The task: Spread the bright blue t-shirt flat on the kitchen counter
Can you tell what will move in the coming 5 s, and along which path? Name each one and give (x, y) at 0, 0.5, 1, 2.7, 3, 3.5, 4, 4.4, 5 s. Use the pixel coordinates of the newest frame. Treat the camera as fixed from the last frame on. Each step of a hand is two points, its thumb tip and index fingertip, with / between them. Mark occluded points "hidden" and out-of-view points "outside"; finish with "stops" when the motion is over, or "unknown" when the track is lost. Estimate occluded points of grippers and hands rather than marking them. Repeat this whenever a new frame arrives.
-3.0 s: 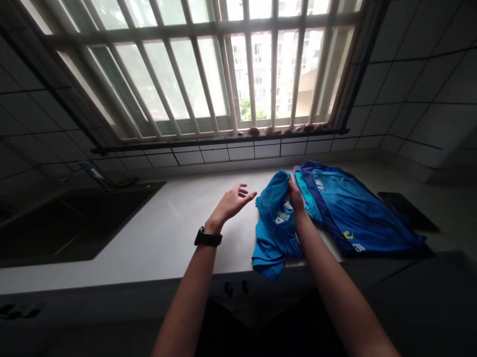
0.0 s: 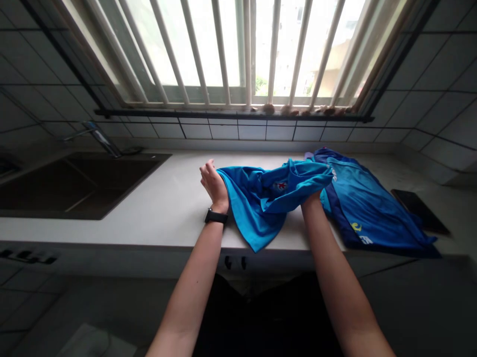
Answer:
bright blue t-shirt: (265, 198) (269, 205) (264, 203) (267, 218) (261, 211) (251, 208) (256, 211) (252, 215) (253, 217)
left hand: (216, 173)/(220, 162) (257, 191)/(264, 174) (238, 171)/(238, 175) (260, 213)/(240, 211) (243, 179)/(230, 186) (194, 167)/(192, 168) (222, 181)/(227, 182) (221, 175)/(221, 153) (239, 182)/(228, 173)

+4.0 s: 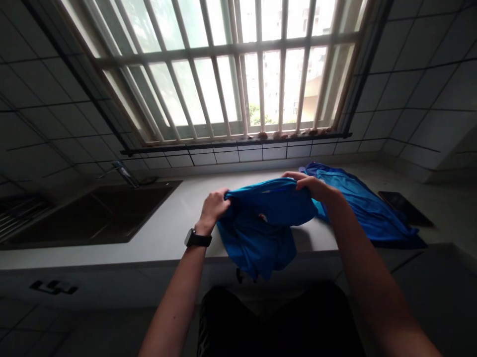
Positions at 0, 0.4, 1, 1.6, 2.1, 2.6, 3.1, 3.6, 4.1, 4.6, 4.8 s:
bright blue t-shirt: (261, 221) (258, 227) (260, 230) (259, 235) (258, 229) (257, 225) (255, 231) (257, 228) (258, 231) stops
left hand: (230, 199)/(234, 199) (228, 194)/(227, 176) (244, 198)/(233, 191) (241, 196)/(238, 192) (225, 185)/(227, 187) (230, 181)/(222, 183) (238, 184)/(236, 184) (227, 187)/(231, 187) (227, 192)/(235, 186) (243, 199)/(244, 199) (235, 198)/(232, 198)
right hand: (293, 188)/(280, 183) (275, 194)/(270, 186) (277, 192)/(279, 187) (280, 194)/(277, 189) (279, 181)/(278, 182) (282, 178)/(285, 185) (267, 223)/(259, 213) (277, 187)/(274, 183) (281, 195)/(273, 182) (283, 192)/(277, 193) (280, 197)/(279, 191)

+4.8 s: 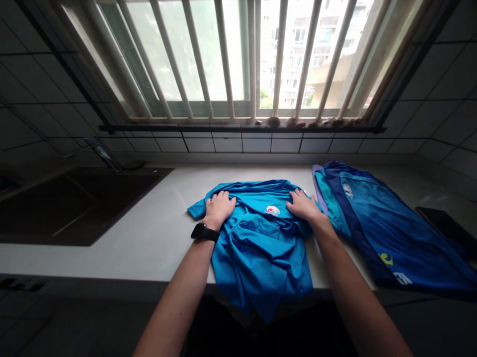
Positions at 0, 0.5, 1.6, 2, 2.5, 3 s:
left hand: (234, 198)/(230, 196) (240, 197)/(238, 194) (234, 197)/(237, 199) (229, 192)/(231, 191) (235, 198)/(232, 200) (224, 251)/(225, 255)
right hand: (289, 201)/(288, 193) (284, 197)/(281, 190) (314, 197)/(309, 185) (290, 205)/(282, 200) (279, 201)/(281, 198) (279, 238)/(277, 230)

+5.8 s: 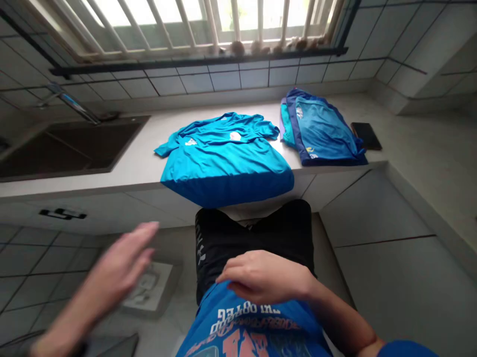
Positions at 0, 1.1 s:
left hand: (209, 244)/(206, 241) (190, 309)/(195, 307)
right hand: (228, 293)/(215, 296) (270, 287)/(268, 294)

